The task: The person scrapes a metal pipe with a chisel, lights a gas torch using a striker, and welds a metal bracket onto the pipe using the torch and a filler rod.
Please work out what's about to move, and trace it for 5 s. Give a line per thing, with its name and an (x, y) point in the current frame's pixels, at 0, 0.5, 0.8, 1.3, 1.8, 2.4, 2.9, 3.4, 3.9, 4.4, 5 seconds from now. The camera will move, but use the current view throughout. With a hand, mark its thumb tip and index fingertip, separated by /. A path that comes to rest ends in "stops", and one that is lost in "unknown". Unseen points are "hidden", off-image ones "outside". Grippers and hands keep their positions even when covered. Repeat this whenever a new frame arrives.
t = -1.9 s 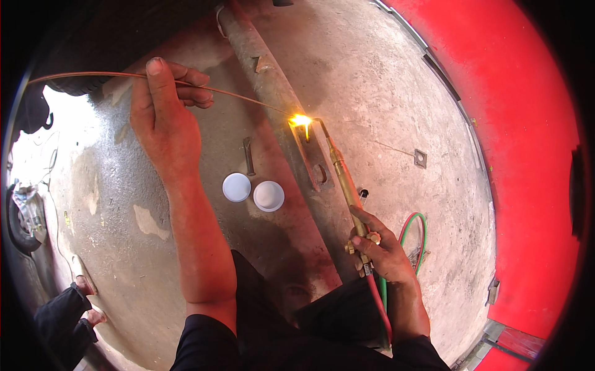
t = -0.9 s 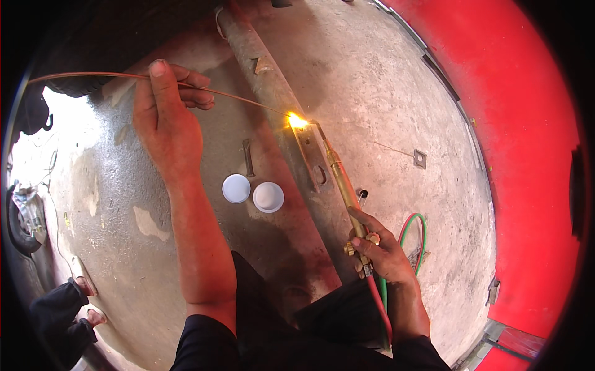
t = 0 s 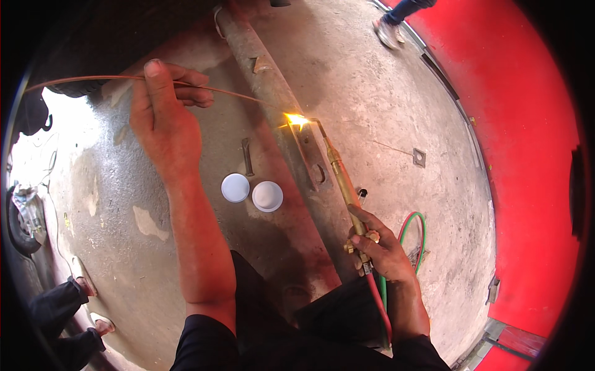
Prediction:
brass gas welding torch: (346, 188) (372, 172) (369, 174) (361, 184) (348, 190) (345, 190) stops
thin copper-colored filler rod: (165, 82) (172, 95) (233, 114) (168, 104) (178, 89) (181, 86) (185, 83) stops
left hand: (150, 62)/(184, 73) (173, 79)/(187, 99) (241, 103)/(241, 120) (157, 75)/(180, 98) (149, 67)/(184, 73) (158, 63)/(194, 72) (167, 56)/(199, 70) (171, 58)/(203, 71) (164, 57)/(196, 71) unknown
right hand: (352, 239)/(350, 213) (379, 225)/(378, 194) (380, 230)/(377, 196) (371, 232)/(367, 200) (358, 239)/(353, 210) (351, 239)/(348, 210) stops

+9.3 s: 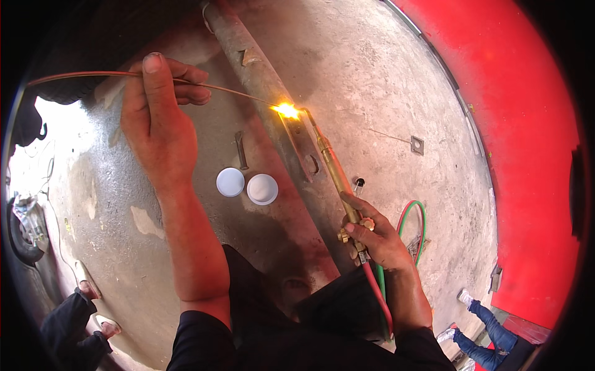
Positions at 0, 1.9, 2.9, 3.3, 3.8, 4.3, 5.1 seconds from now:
brass gas welding torch: (337, 176) (338, 177) (354, 161) (354, 162) (349, 168) (336, 177) (334, 177)
thin copper-colored filler rod: hidden hidden (134, 94) (228, 98) (182, 88) (158, 82) (164, 81)
right hand: (346, 227)/(343, 198) (346, 227)/(343, 199) (373, 222)/(365, 185) (374, 219)/(367, 183) (366, 222)/(359, 188) (348, 227)/(344, 199) (345, 226)/(341, 198)

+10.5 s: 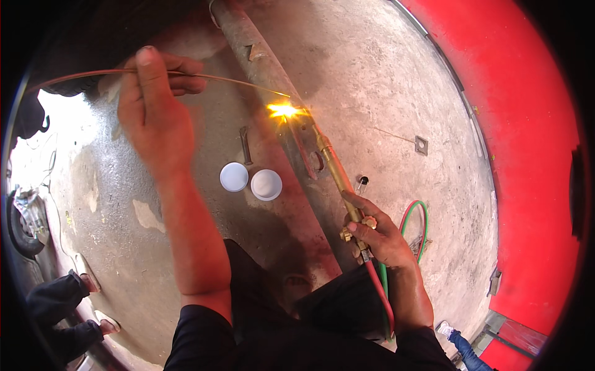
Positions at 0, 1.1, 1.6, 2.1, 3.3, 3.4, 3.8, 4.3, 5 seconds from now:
brass gas welding torch: (337, 174) (357, 156) (343, 168) (338, 174) stops
thin copper-colored filler rod: (165, 72) (255, 100) (145, 82) (177, 71) stops
left hand: (146, 53)/(179, 61) (264, 110)/(261, 123) (128, 58)/(157, 68) (167, 48)/(193, 61) unknown
right hand: (348, 226)/(346, 197) (377, 219)/(367, 183) (359, 221)/(354, 190) (350, 224)/(348, 193) stops

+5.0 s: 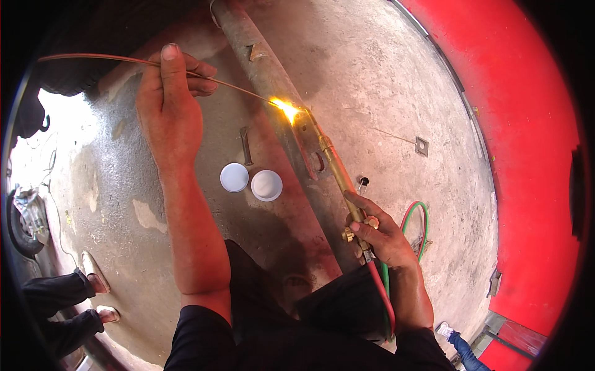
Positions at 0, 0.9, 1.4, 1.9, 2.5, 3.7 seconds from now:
left hand: (169, 48)/(197, 62) (173, 47)/(198, 61) (172, 47)/(196, 61) (172, 48)/(197, 62) (175, 48)/(200, 63) (157, 51)/(187, 63)

